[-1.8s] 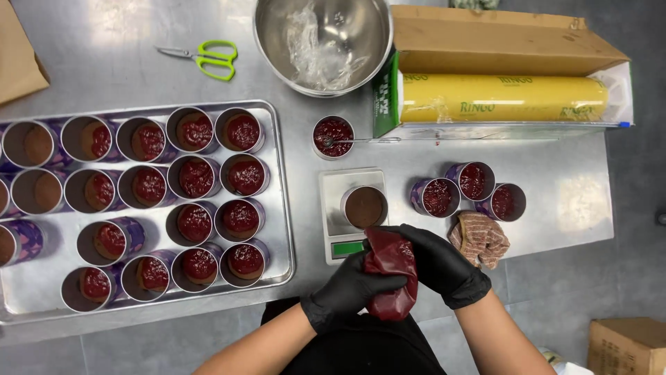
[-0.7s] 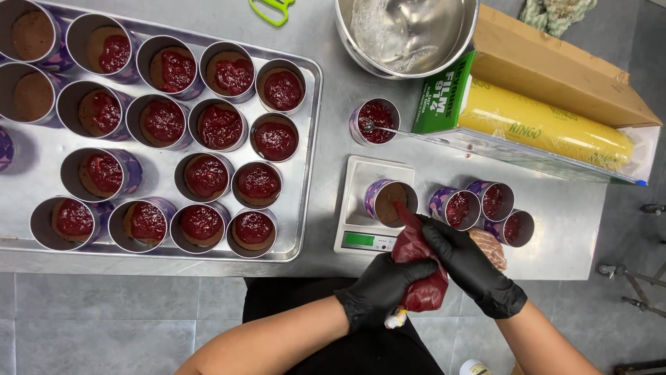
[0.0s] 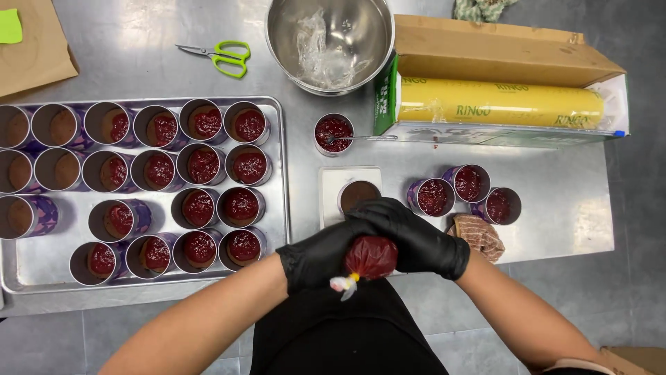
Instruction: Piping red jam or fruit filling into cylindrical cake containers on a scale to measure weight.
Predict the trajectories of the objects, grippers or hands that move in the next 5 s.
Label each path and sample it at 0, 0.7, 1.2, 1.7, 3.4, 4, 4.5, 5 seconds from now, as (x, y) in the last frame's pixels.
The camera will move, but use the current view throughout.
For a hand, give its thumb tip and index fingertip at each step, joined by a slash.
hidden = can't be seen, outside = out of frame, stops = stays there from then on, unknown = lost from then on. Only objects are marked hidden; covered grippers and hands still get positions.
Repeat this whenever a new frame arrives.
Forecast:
piping bag of red jam: (370, 257) (387, 207) (386, 197) (387, 181) (424, 164) (421, 164) (428, 169) (421, 166)
left hand: (374, 225)/(388, 236) (372, 194)/(383, 206) (372, 171)/(360, 214) (399, 199)/(386, 173) unknown
right hand: (374, 262)/(352, 210) (366, 230)/(362, 188) (366, 215)/(368, 185) (365, 199)/(364, 177) (409, 169)/(418, 152) (399, 172)/(410, 155) (419, 169)/(423, 157) (392, 180)/(406, 159)

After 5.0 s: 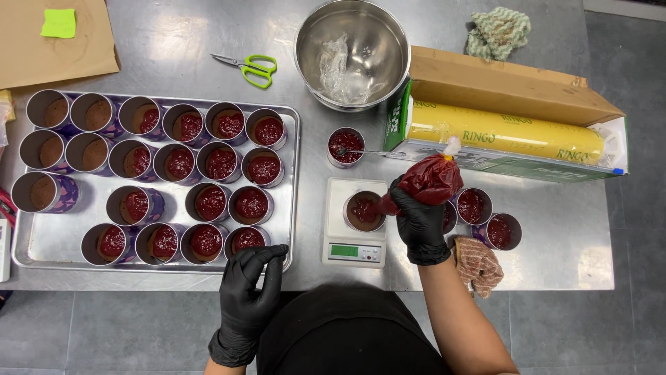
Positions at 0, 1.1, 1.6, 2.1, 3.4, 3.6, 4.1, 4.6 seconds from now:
piping bag of red jam: (425, 182) (425, 186) (425, 189) (418, 199) (411, 195) (411, 194) (413, 195) (427, 260)
left hand: (275, 260)/(280, 249) (276, 259)/(280, 248) (280, 255)/(284, 243) (323, 249)/(309, 212) (314, 255)/(304, 221) (312, 255)/(302, 222) (319, 253)/(310, 220) (398, 262)/(416, 197)
right hand: (397, 193)/(411, 175) (406, 190)/(418, 175) (421, 186)/(424, 177) (436, 184)/(430, 181) (431, 180)/(422, 176) (432, 179)/(423, 176) (433, 180)/(423, 176) (442, 231)/(421, 221)

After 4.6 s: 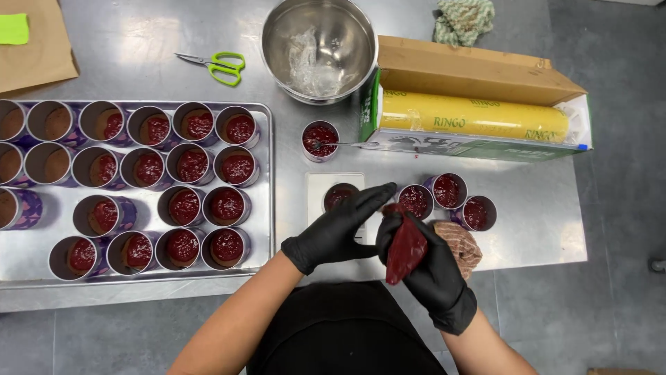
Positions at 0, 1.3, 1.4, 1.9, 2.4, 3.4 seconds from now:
piping bag of red jam: (404, 248) (413, 281) (414, 280) (417, 263) (402, 161) (396, 170)
left hand: (376, 252)/(389, 186) (407, 302)/(414, 261) (406, 301)/(414, 259) (413, 283)/(417, 241) (406, 183)/(405, 151) (346, 206)/(346, 174)
right hand: (417, 217)/(396, 210) (452, 265)/(411, 277) (455, 277)/(420, 280) (438, 275)/(452, 236) (411, 175)/(415, 146) (405, 167)/(408, 151)

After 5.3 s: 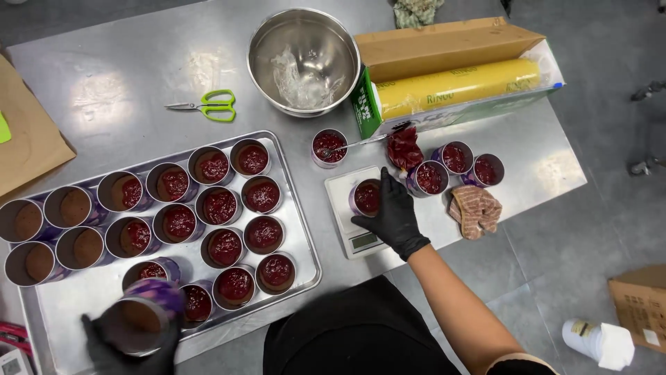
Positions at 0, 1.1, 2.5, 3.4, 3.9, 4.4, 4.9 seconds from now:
purple cylindrical cake container: (367, 198) (411, 269) (347, 312) (393, 316) (404, 305) (398, 300) (379, 284)
purple cylindrical cake container: (144, 318) (359, 193) stops
long metal spoon: (354, 144) (354, 144) (359, 134) (429, 272) (419, 241) (425, 232) (413, 214)
left hand: (206, 338)/(130, 321) (404, 287)/(353, 256) (355, 298)/(300, 296) (381, 284)/(332, 270) (398, 290)/(345, 261) (398, 289)/(345, 260) (386, 274)/(335, 251)
right hand: (355, 219)/(387, 168) (387, 303)/(368, 232) (367, 131)/(357, 126) (453, 261)/(440, 259) (442, 216)/(424, 223) (445, 207)/(432, 213) (452, 181)/(439, 186)

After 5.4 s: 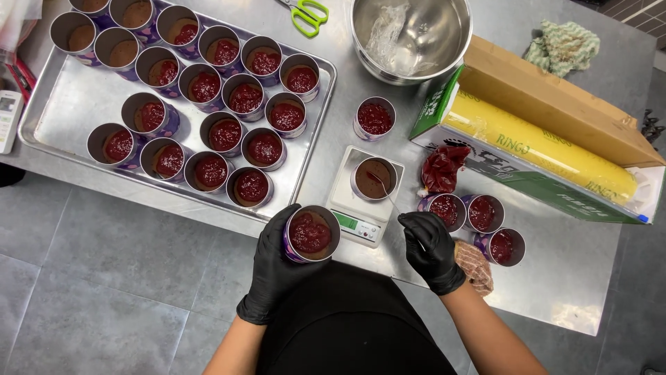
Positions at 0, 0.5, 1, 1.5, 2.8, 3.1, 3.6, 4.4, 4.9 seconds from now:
purple cylindrical cake container: (311, 234) (313, 230) (315, 227) (317, 227) (343, 243) (351, 235) (335, 226) (320, 229) (316, 232)
long metal spoon: (396, 206) (396, 205) (415, 194) (416, 205) (413, 229) (420, 223) (433, 199) (400, 198) (402, 200)
left hand: (328, 258)/(295, 209) (329, 254)/(296, 205) (330, 250)/(296, 202) (331, 250)/(299, 202) (350, 268)/(330, 210) (356, 262)/(337, 203) (347, 255)/(323, 198) (334, 253)/(304, 202) (332, 255)/(301, 206)
right hand: (409, 228)/(406, 221) (410, 235)/(407, 225) (441, 212)/(431, 202) (461, 220)/(438, 213) (450, 219)/(430, 225) (463, 211)/(446, 216) (473, 209)/(456, 205) (416, 223)/(412, 214) (415, 222)/(411, 213)

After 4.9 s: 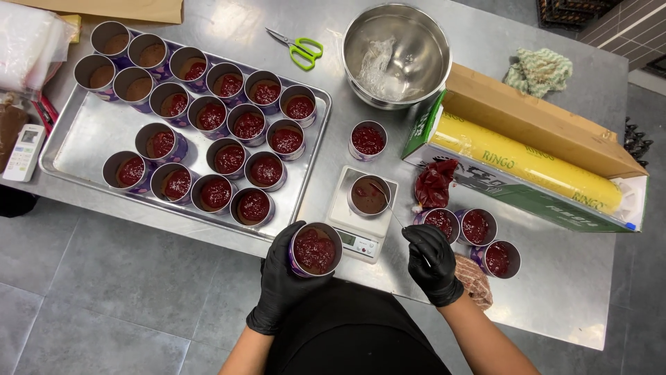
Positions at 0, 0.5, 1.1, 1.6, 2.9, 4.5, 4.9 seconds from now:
piping bag of red jam: (434, 183) (434, 183) (434, 183) (434, 183) (434, 183) (450, 177) (452, 187)
purple cylindrical cake container: (315, 250) (312, 250) (311, 249) (311, 251) (287, 249) (147, 120) (147, 120)
long metal spoon: (396, 218) (401, 215) (401, 214) (396, 219) (417, 154) (400, 149) (400, 149)
left hand: (332, 272)/(300, 225) (330, 271)/(298, 224) (330, 271)/(297, 224) (329, 272)/(296, 226) (310, 267)/(266, 226) (165, 219)/(146, 207) (436, 218)/(424, 191)
right hand: (411, 238)/(406, 230) (420, 233)/(416, 226) (422, 235)/(416, 227) (411, 235)/(407, 227) (456, 155)/(443, 156) (461, 187)/(471, 175) (451, 188)/(457, 181)

